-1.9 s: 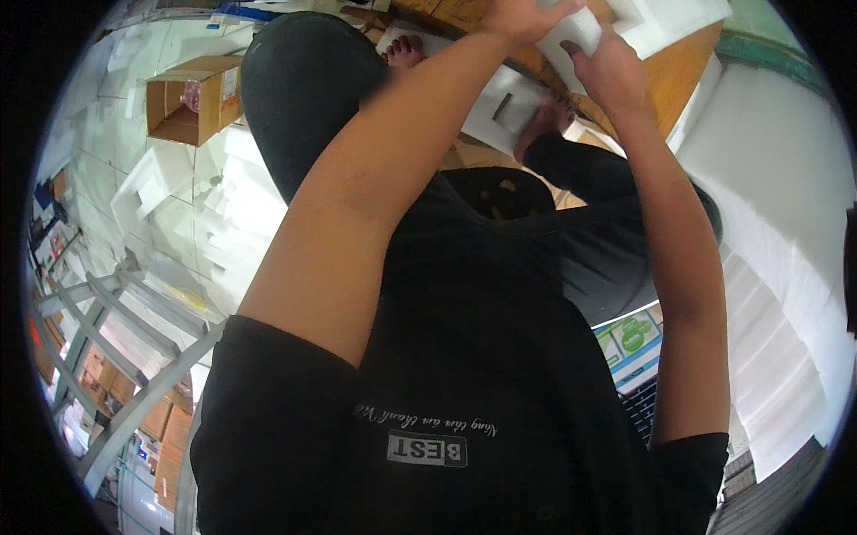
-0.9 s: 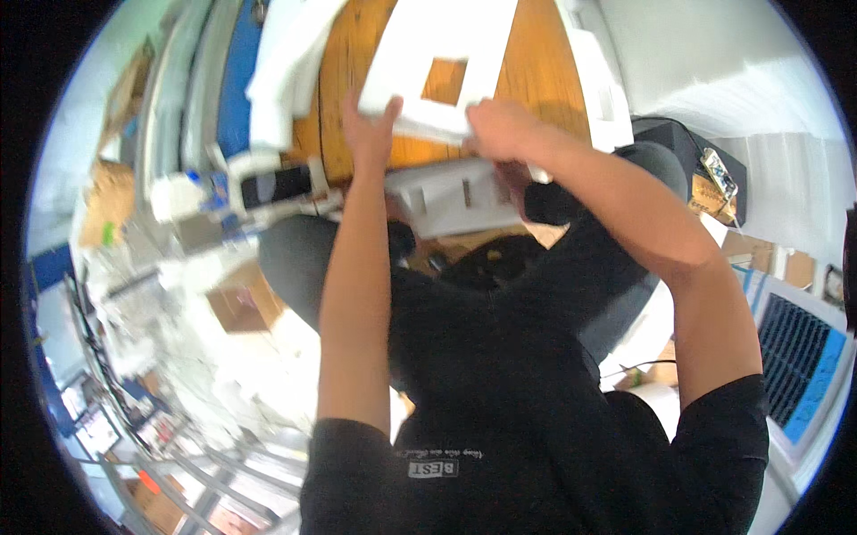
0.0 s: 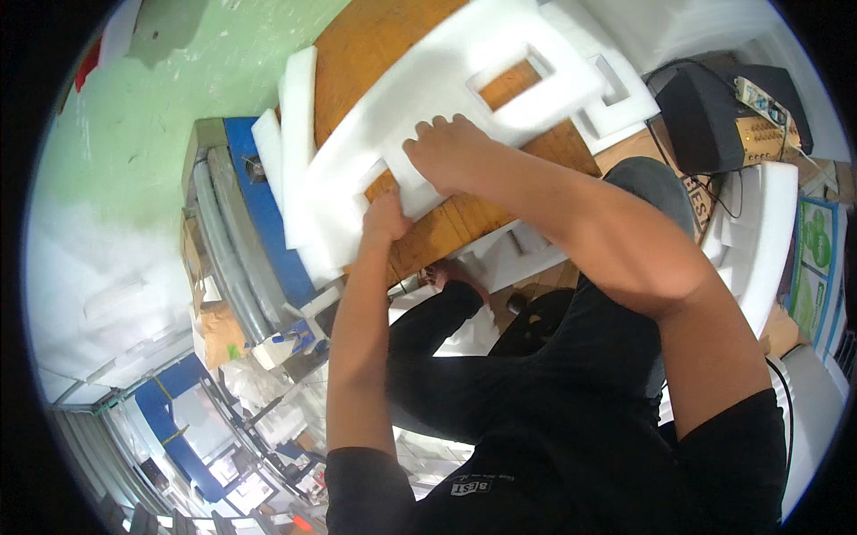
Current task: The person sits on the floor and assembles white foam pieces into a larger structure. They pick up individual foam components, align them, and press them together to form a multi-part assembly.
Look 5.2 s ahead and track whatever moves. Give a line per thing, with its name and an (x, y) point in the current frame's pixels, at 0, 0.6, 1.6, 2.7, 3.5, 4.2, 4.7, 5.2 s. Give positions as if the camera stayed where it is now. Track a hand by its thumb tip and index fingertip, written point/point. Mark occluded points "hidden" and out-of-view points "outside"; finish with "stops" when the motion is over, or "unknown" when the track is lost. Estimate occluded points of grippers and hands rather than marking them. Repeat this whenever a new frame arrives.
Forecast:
long white foam panel with two rectangular cutouts: (435, 114) (428, 130) (359, 166) (345, 201) (343, 194) (286, 165) (319, 221) (310, 231)
small white foam block: (431, 134) (410, 168) (329, 143) (227, 243) (204, 229) (217, 256) (196, 224) (217, 216)
left hand: (407, 221)/(395, 190) (376, 179)/(355, 174) (290, 216)/(300, 196) (382, 219)/(380, 192) (392, 195)/(382, 170) (381, 190)/(375, 160) (358, 202)/(350, 176) (253, 233)/(241, 224)
right hand: (438, 177)/(425, 156) (450, 210)/(427, 170) (297, 190)/(302, 141) (213, 281)/(205, 268) (198, 266)/(196, 244) (211, 279)/(205, 262) (177, 263)/(184, 257) (200, 265)/(190, 246)

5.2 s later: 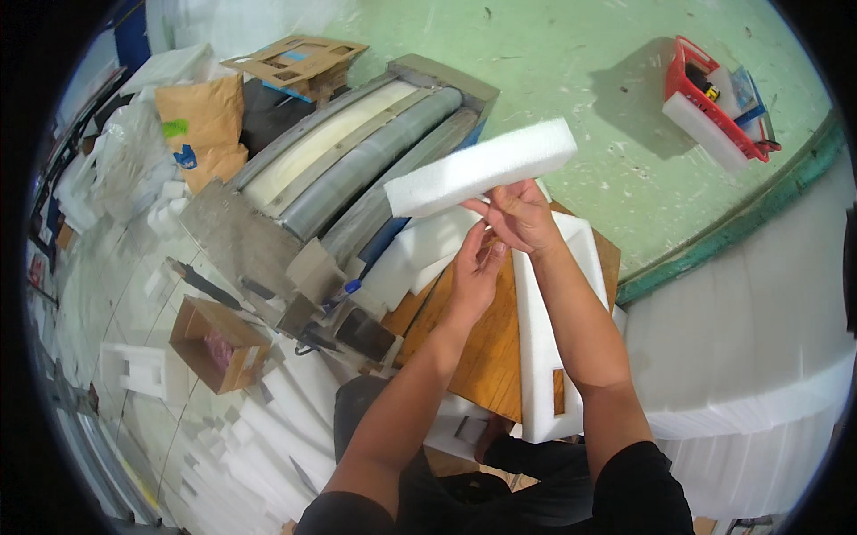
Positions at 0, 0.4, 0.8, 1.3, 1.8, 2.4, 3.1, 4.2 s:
long white foam panel with two rectangular cutouts: (549, 328) (548, 330) (544, 324) (560, 330) (615, 384) (573, 340) (553, 325) (562, 334)
small white foam block: (479, 167) (434, 158) (390, 138) (493, 136) (579, 279) (548, 379) (553, 412) (565, 414)
left hand: (503, 244)/(496, 218) (529, 317)/(534, 293) (523, 316)/(528, 291) (549, 298)/(544, 263) (567, 309)/(558, 280) (555, 381)/(549, 347) (559, 413)/(568, 392) (563, 414)/(574, 395)
right hand: (498, 184)/(491, 150) (439, 152)/(442, 129) (385, 120)/(381, 101) (523, 136)/(496, 122) (595, 313)/(581, 273) (582, 422)/(599, 403) (570, 418)/(575, 407) (566, 418)/(568, 404)

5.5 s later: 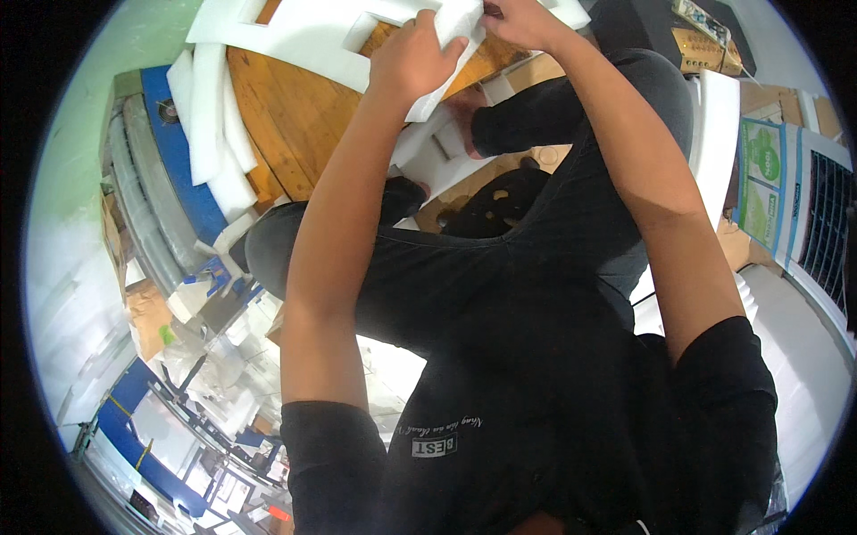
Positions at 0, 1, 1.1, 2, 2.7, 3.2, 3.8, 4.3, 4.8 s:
long white foam panel with two rectangular cutouts: (315, 27) (324, 54) (321, 55) (339, 42) (308, 41) (337, 55) (355, 66) (362, 72) (368, 59)
small white foam block: (449, 51) (443, 83) (442, 83) (438, 78) (442, 64) (451, 50) (457, 43) (458, 29) (453, 10)
left hand: (458, 39)/(427, 18) (454, 27)/(431, 12) (456, 27)/(432, 12) (452, 28)/(426, 11) (433, 56)/(413, 41) (446, 42)/(429, 32) (449, 36)/(430, 30) (448, 40)/(427, 36) (469, 27)/(435, 22)
right hand: (486, 19)/(474, 3) (486, 16)/(490, 15) (489, 14)/(491, 12) (432, 16)/outside outside outside/(466, 3) (437, 9)/outside outside outside

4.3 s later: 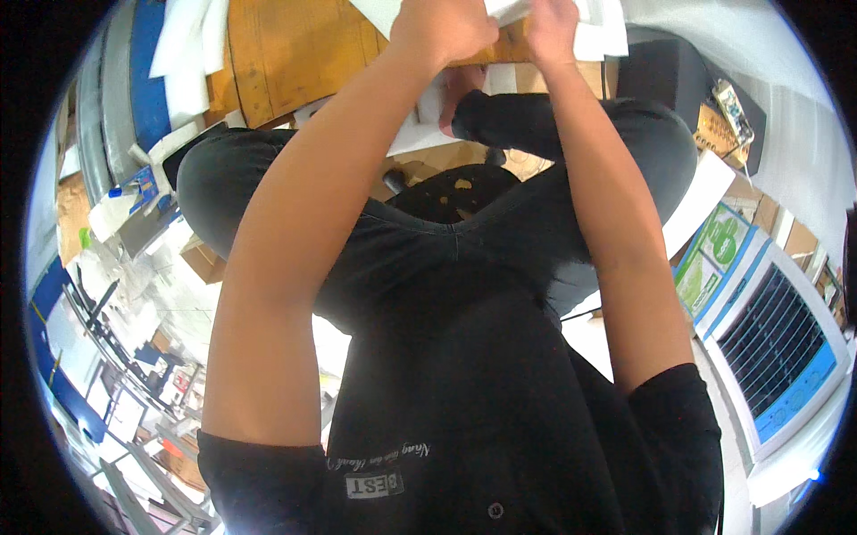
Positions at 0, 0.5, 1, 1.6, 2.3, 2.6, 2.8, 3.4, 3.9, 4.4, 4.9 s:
long white foam panel with two rectangular cutouts: (378, 11) (391, 0) (388, 21) outside outside outside outside outside outside outside outside
small white foam block: (503, 11) outside (517, 4) (495, 19) (474, 32) (446, 24) (458, 23) (462, 36) (486, 11) (510, 4) (521, 4)
left hand: (487, 17)/(467, 2) (517, 14)/outside (503, 9)/outside (502, 9)/outside outside outside (462, 24)/outside (458, 26)/outside (493, 15)/outside (513, 17)/(489, 7) (516, 15)/(497, 7)

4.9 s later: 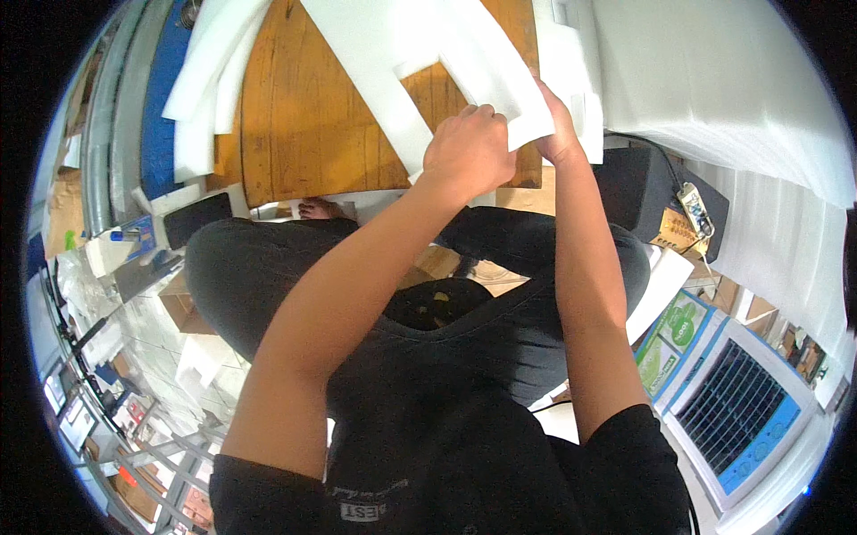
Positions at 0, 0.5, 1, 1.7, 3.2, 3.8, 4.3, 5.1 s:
long white foam panel with two rectangular cutouts: (408, 33) (396, 74) (391, 92) (407, 131) (391, 19) (385, 21) (399, 32) (323, 119)
small white foam block: (514, 134) (516, 135) (516, 126) (525, 128) (522, 128) (493, 139) (487, 147) (533, 127)
left hand: (509, 146)/(493, 135) (510, 148)/(493, 127) (505, 142)/(493, 129) (502, 136)/(495, 133) (507, 144)/(500, 134) (484, 162)/(470, 149) (420, 97)/(432, 91) (281, 171)/(384, 110)
right hand: (537, 69)/(509, 73) (529, 56)/(492, 66) (527, 50)/(487, 56) (530, 52)/(492, 57) (525, 57)/(520, 48) (511, 57)/(509, 51) (511, 73)/(519, 67) (790, 73)/(691, 27)

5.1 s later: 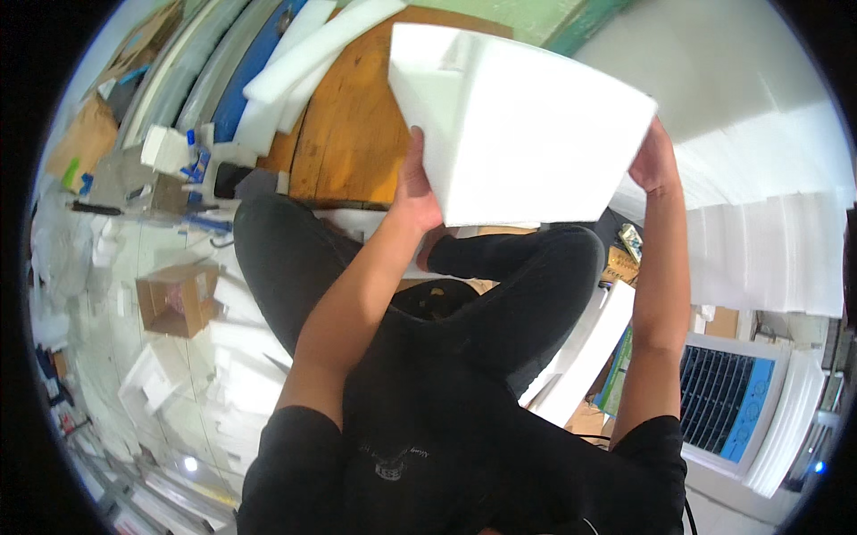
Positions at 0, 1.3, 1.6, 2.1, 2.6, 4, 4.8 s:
long white foam panel with two rectangular cutouts: (435, 114) (296, 31) (185, 88) (115, 212) (69, 282) (100, 390) hidden
small white foam block: (542, 134) (662, 82) (629, 28) outside (251, 53) hidden hidden
left hand: (415, 124)/(461, 124) (513, 167)/(447, 78) (474, 171)/(407, 99) (379, 177)/(352, 154) (258, 203)/(228, 189) (154, 404)/(154, 392) (210, 238)/(202, 218)
right hand: (653, 92)/(610, 92) (590, 246)/(578, 243) (565, 242)/(559, 240) (526, 222)/(519, 224) (435, 208)/(434, 209) (377, 199)/(384, 198) (520, 78)/(512, 81)

